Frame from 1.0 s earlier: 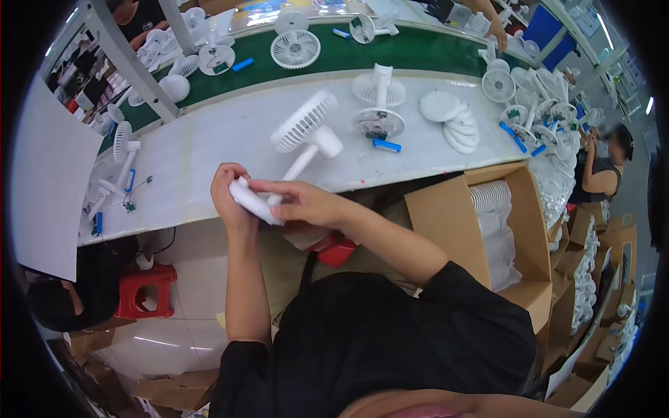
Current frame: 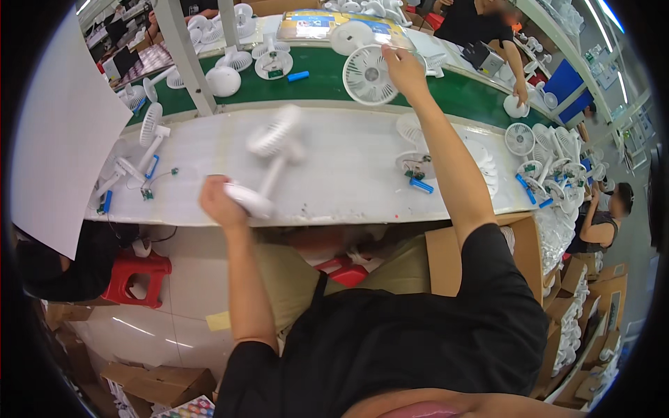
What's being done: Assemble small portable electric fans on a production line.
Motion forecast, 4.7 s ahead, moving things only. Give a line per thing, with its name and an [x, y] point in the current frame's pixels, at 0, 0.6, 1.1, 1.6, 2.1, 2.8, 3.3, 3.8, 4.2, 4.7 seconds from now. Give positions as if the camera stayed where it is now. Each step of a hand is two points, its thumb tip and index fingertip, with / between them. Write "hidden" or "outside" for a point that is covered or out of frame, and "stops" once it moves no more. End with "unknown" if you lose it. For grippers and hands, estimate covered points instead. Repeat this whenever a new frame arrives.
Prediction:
white portable fan with closed base: [272, 172] [214, 161] [211, 156] [213, 158] [226, 187] stops
white portable fan with blue battery: [368, 67] [326, 187] [370, 84] [335, 162] [331, 156] [352, 137] [273, 290] [159, 397] [123, 349] [127, 300]
round white fan base cover: hidden [276, 162] [330, 39] [297, 144] [273, 147] [292, 164] [312, 165] [332, 165] stops
left hand: [222, 182]/[232, 181] [171, 185]/[182, 178] [168, 182]/[177, 174] [168, 184]/[172, 173] [238, 137]/[245, 130] [280, 152]/[282, 152] [267, 267]/[291, 234] [179, 391]/[170, 368] [131, 346]/[128, 337] [131, 302]/[130, 299]
right hand: [383, 54]/[387, 65] [305, 157]/[307, 135] [350, 66]/[352, 57] [315, 146]/[314, 139] [318, 157]/[314, 148] [341, 108]/[341, 99] [261, 185]/[247, 185] [252, 279]/[241, 276] [303, 229]/[292, 228] [307, 224]/[300, 219]

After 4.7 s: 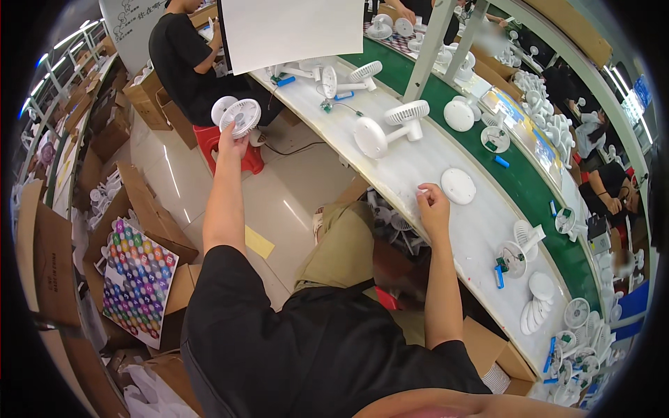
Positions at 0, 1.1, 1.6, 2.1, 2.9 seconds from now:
white portable fan with blue battery: [238, 116] [239, 98] [243, 96] hidden hidden
left hand: [231, 124]/[230, 124] [227, 106]/[224, 103] [223, 104]/[216, 98] unknown
right hand: [420, 197]/[419, 190] [421, 197]/[419, 192] [427, 200]/[424, 197] [421, 183]/[419, 181] [451, 182]/[471, 172]

